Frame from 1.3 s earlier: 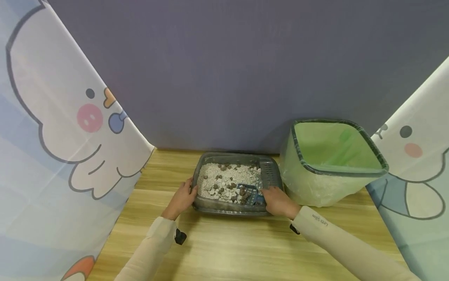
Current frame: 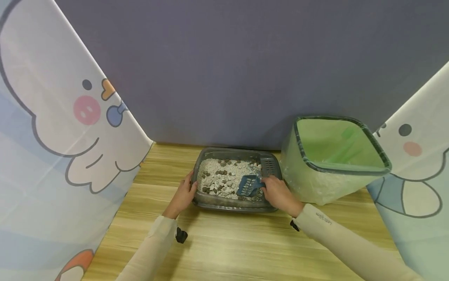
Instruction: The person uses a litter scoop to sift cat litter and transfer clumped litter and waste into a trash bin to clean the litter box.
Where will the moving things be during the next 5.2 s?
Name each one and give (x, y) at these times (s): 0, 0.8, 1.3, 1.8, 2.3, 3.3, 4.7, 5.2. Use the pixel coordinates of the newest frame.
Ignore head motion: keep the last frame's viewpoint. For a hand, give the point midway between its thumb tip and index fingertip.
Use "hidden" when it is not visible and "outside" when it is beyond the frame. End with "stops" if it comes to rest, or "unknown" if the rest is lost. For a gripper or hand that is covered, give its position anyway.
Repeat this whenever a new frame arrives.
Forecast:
blue slotted litter scoop: (253, 186) (237, 183) (233, 171) (235, 165) (233, 164) (235, 163) (241, 150) (292, 126)
right hand: (262, 189) (246, 190) (248, 182) (252, 178) (252, 176) (254, 175) (263, 162) (322, 142)

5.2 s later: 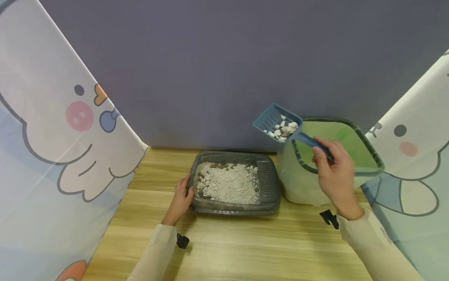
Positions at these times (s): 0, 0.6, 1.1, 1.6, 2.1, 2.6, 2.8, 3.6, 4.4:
blue slotted litter scoop: (289, 130) (343, 137) (363, 127) (346, 124) (255, 169) (242, 190) (234, 192) (222, 192) (219, 187)
right hand: (319, 144) (374, 146) (398, 142) (377, 144) (277, 179) (253, 192) (246, 196) (232, 198) (232, 193)

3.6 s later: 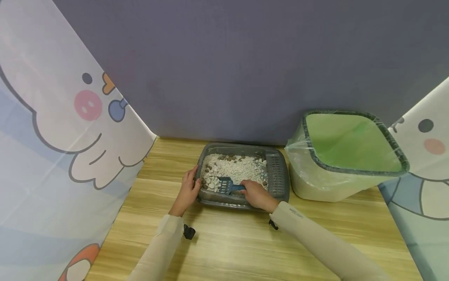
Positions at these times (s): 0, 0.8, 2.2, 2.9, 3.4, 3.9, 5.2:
blue slotted litter scoop: (229, 187) (226, 181) (240, 156) (242, 155) (239, 157) (243, 153) (374, 130)
right hand: (240, 193) (240, 188) (261, 169) (262, 168) (261, 168) (267, 164) (411, 150)

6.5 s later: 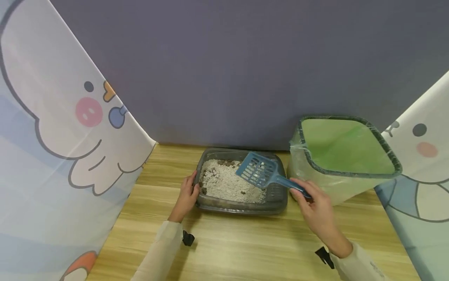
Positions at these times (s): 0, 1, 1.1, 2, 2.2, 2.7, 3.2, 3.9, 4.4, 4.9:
blue slotted litter scoop: (265, 174) (231, 178) (230, 178) (222, 175) (225, 170) (230, 165) (238, 162) (237, 165) (239, 162) (242, 150)
right hand: (294, 188) (242, 181) (242, 182) (236, 181) (242, 179) (248, 176) (257, 173) (259, 173) (258, 172) (267, 162)

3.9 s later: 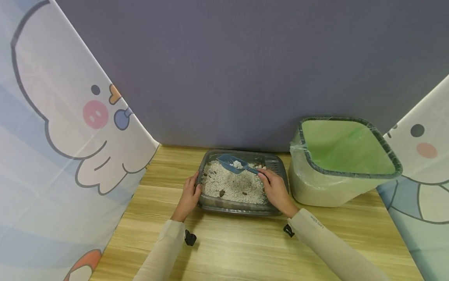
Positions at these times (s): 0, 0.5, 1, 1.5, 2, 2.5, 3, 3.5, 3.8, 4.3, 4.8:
blue slotted litter scoop: (238, 165) (239, 162) (242, 150) (279, 130) (352, 127) (365, 135) (371, 130) (365, 149) (368, 144) (355, 144) (355, 158)
right hand: (259, 173) (258, 172) (266, 162) (309, 144) (386, 144) (403, 152) (422, 154) (426, 164) (423, 162) (400, 163) (398, 171)

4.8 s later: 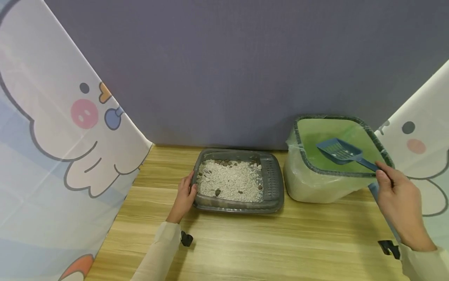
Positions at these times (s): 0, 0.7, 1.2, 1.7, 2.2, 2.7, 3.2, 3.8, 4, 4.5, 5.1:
blue slotted litter scoop: (349, 155) (348, 140) (251, 170) (241, 189) (229, 191) (221, 190) (225, 172) (230, 161) (230, 160) (235, 153) (237, 154)
right hand: (390, 166) (382, 175) (279, 177) (255, 188) (241, 197) (231, 195) (242, 183) (251, 174) (253, 174) (257, 169) (258, 170)

